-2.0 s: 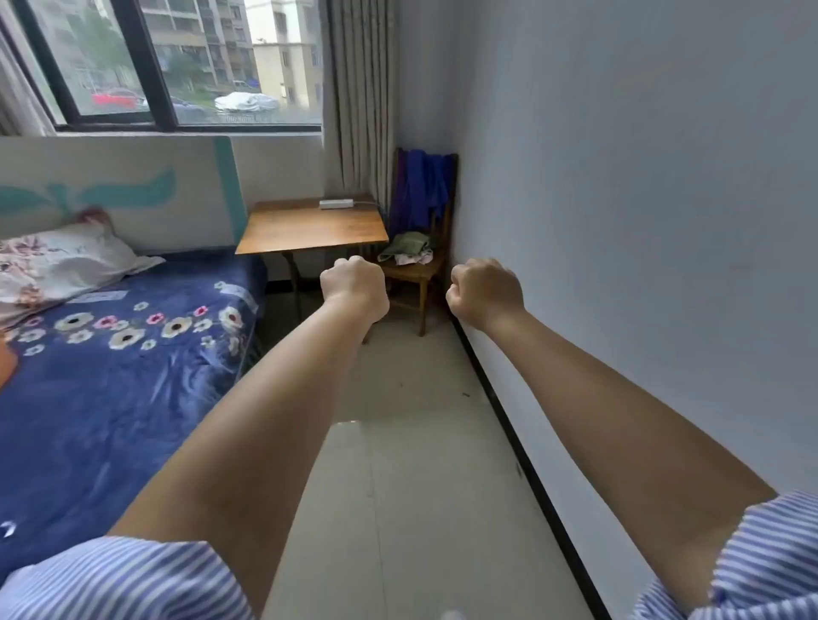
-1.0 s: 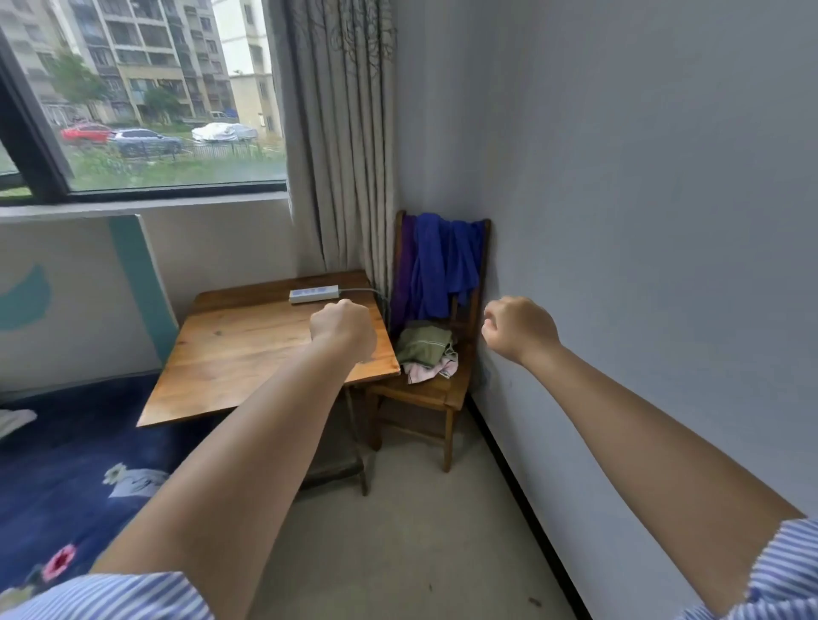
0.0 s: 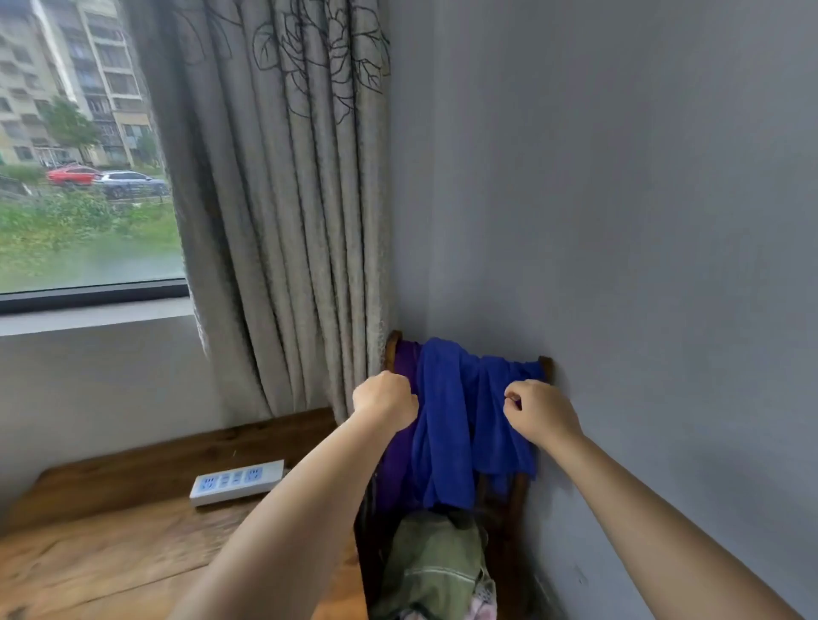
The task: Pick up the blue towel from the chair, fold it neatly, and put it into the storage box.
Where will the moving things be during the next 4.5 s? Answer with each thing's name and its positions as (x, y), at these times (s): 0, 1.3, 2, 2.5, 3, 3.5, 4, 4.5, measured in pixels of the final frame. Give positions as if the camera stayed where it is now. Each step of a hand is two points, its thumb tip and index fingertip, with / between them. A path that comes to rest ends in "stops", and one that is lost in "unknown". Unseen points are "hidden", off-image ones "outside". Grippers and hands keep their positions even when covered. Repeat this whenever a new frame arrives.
blue towel: (445, 419) (443, 394) (458, 379) (479, 349) (492, 396) (441, 319) (190, 425) (13, 617)
left hand: (409, 386)/(398, 398) (426, 335)/(430, 339) (414, 316)/(416, 324) (462, 330)/(447, 351) (449, 366)/(449, 369) (387, 259)/(394, 265) (58, 341)/(65, 347) outside
right hand: (512, 395)/(510, 400) (454, 334)/(460, 334) (480, 301)/(479, 300) (508, 262)/(507, 263) (519, 325)/(525, 320) (473, 244)/(469, 251) (260, 317)/(249, 328) (150, 482)/(133, 485)

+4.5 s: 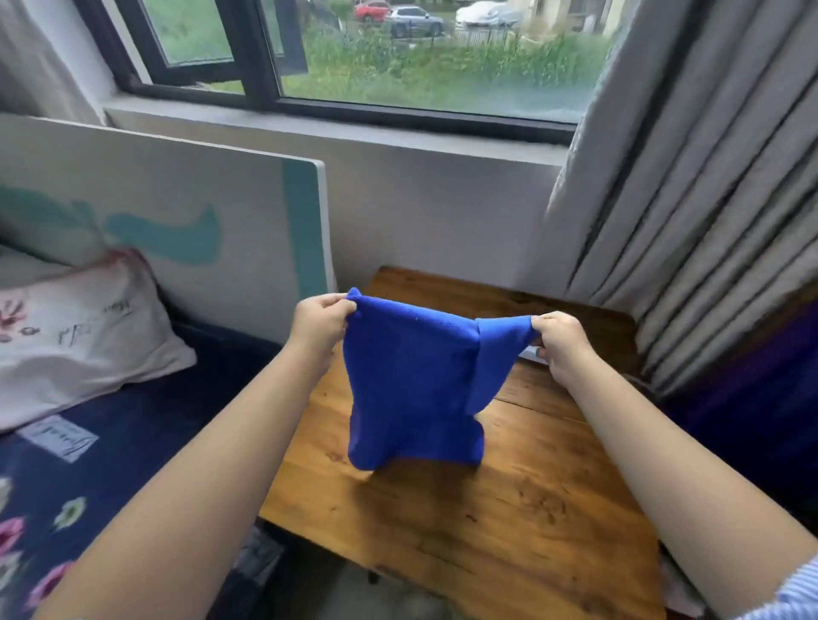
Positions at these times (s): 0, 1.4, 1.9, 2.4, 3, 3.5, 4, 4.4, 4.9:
blue towel: (419, 377) (413, 413) (401, 381) (391, 308) (407, 281) (403, 379) (389, 437) (389, 437) (390, 448)
left hand: (351, 307)/(364, 301) (360, 355)/(357, 358) (336, 291)/(335, 291) (336, 220)/(335, 219) (321, 245)/(321, 251) (296, 400)/(298, 405) (279, 449)/(274, 448) (334, 379)/(331, 383) (347, 352)/(349, 347)
right hand: (532, 328)/(528, 326) (499, 410)/(506, 411) (497, 379)/(496, 378) (483, 251)/(476, 242) (466, 287)/(465, 280) (465, 457)/(469, 458) (462, 496)/(466, 500) (468, 396)/(468, 399) (469, 376)/(469, 380)

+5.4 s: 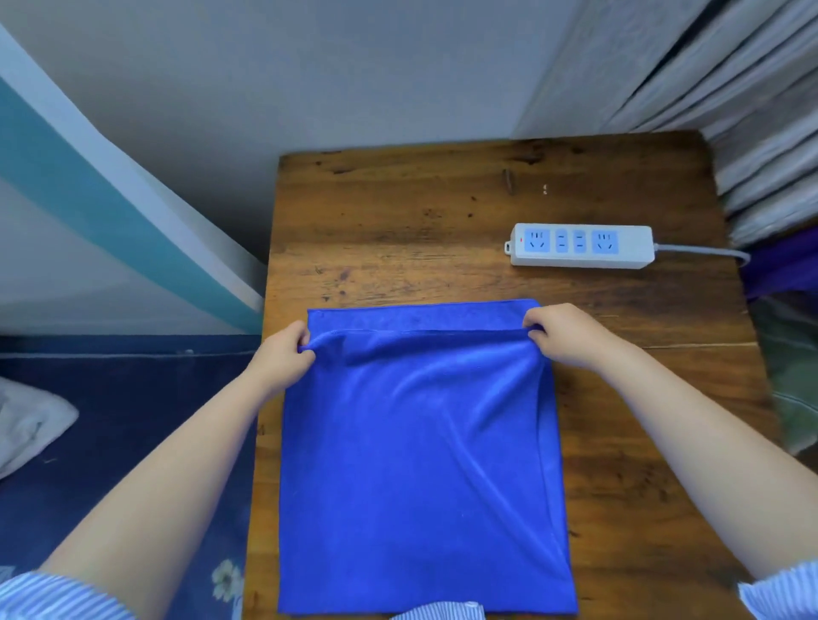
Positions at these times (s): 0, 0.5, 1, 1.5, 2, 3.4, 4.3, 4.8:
blue towel: (422, 454) (431, 446) (430, 438) (430, 443) (428, 451) (422, 468) (377, 606) (367, 559)
left hand: (302, 350)/(299, 348) (324, 319)/(331, 311) (341, 313)/(333, 331) (336, 321)/(325, 323) (318, 319)/(303, 333) (271, 343)/(249, 355) (82, 551)/outside outside
right hand: (533, 329)/(525, 334) (552, 302)/(545, 305) (529, 319)/(528, 323) (546, 309)/(540, 312) (539, 315)/(544, 318) (565, 331)/(576, 343) (700, 569)/(697, 576) unknown

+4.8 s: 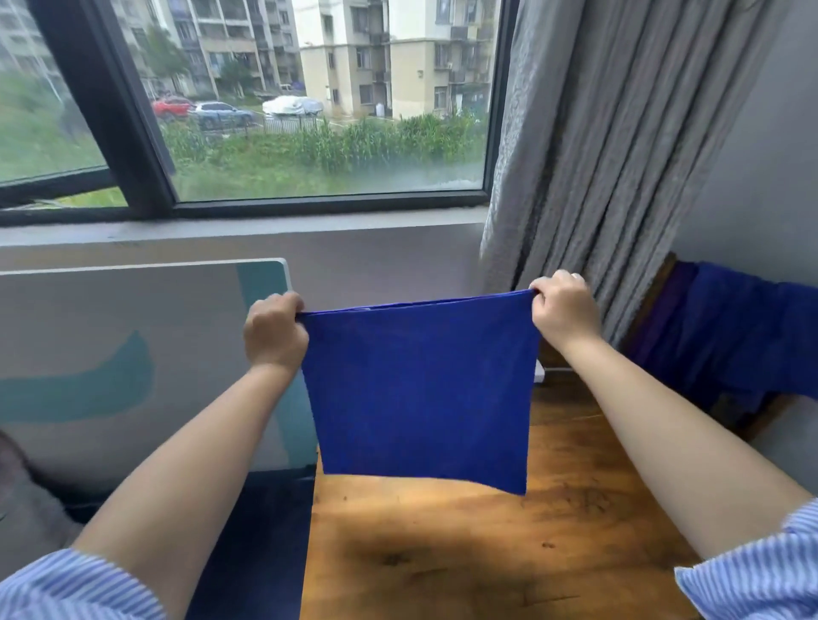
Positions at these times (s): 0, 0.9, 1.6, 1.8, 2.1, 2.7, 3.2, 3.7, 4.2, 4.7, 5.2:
blue towel: (422, 390) (417, 408) (414, 413) (419, 477) (419, 503) (419, 506) (419, 506) (419, 506) (419, 506) (419, 506) (411, 488)
left hand: (279, 320)/(290, 312) (306, 336)/(315, 329) (318, 458)/(324, 458) (312, 542)/(320, 544) (315, 609)/(323, 619) (365, 500)/(366, 500) (399, 439)/(390, 425) (359, 435)/(348, 421) (376, 470)/(364, 447) outside/(396, 611) (348, 584)/(365, 577)
right hand: (547, 290)/(537, 288) (529, 318)/(513, 312) (517, 428)/(522, 437) (546, 540)/(541, 536) (576, 619)/(556, 605) (466, 484)/(478, 494) (415, 440)/(412, 428) (457, 420)/(463, 405) (459, 469)/(466, 451) outside/(470, 578) (495, 566)/(491, 566)

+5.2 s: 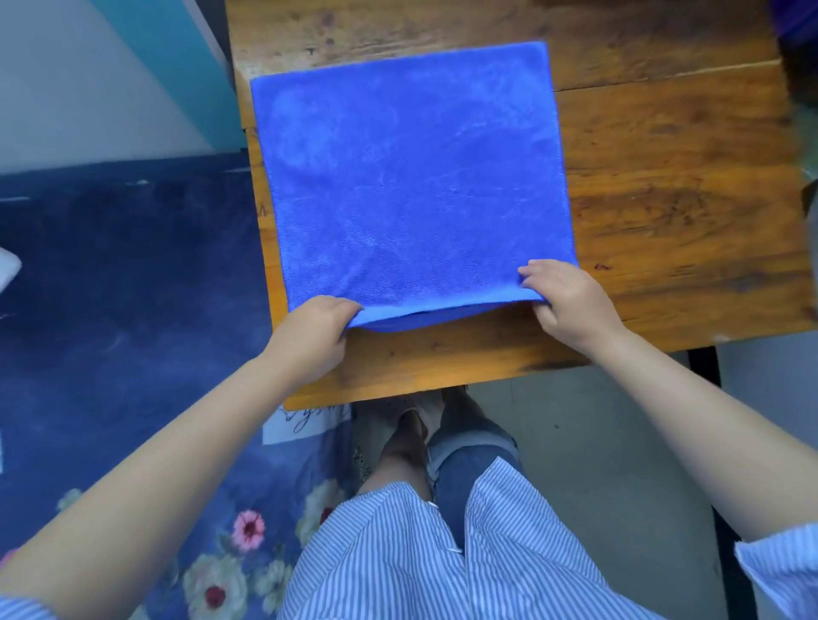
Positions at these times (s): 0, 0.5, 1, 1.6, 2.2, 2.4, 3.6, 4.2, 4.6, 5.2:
blue towel: (415, 189) (436, 287) (429, 262) (431, 247) (429, 244) (427, 244) (429, 239) (429, 239) (429, 237) (432, 212)
left hand: (333, 317)/(356, 305) (333, 360)/(355, 362) (291, 214)/(297, 214) (272, 178)/(285, 213) (279, 164)/(279, 194) (283, 167)/(262, 187) (349, 257)/(300, 212) (462, 226)/(428, 178) (477, 238)/(444, 187) (392, 237)/(365, 214)
right hand: (538, 298)/(525, 291) (557, 317)/(558, 301) (548, 165)/(533, 169) (561, 139)/(560, 157) (558, 131)/(563, 145) (556, 136)/(571, 141) (546, 239)/(562, 204) (556, 220)/(584, 176) (555, 242)/(568, 234) (545, 166)/(549, 155)

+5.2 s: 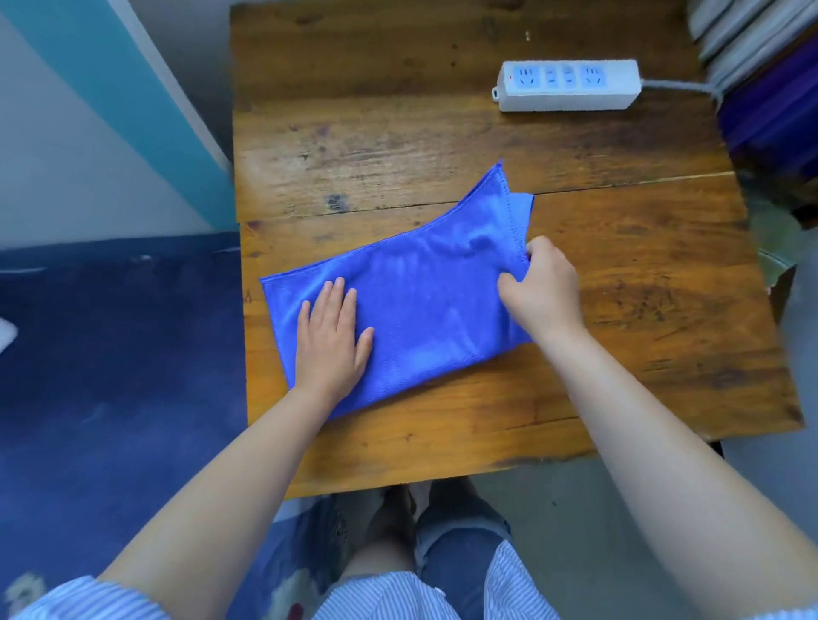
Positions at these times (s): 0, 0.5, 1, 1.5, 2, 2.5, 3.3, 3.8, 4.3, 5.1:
blue towel: (406, 307) (354, 321) (353, 323) (340, 328) (336, 326) (336, 326) (342, 329) (334, 329) outside hidden
left hand: (369, 328)/(347, 301) (240, 347)/(252, 338) (296, 302)/(295, 303) (270, 301)/(267, 308) (312, 333)/(293, 303) (338, 362)/(322, 316) (335, 433)/(320, 389) (296, 417)/(308, 394) outside unknown
right hand: (512, 272)/(516, 261) (317, 348)/(313, 335) (365, 394)/(361, 355) (381, 392)/(361, 360) (390, 365)/(380, 332) (369, 274)/(375, 237) (454, 394)/(405, 370) (413, 354)/(400, 346) (116, 465)/(81, 469) unknown

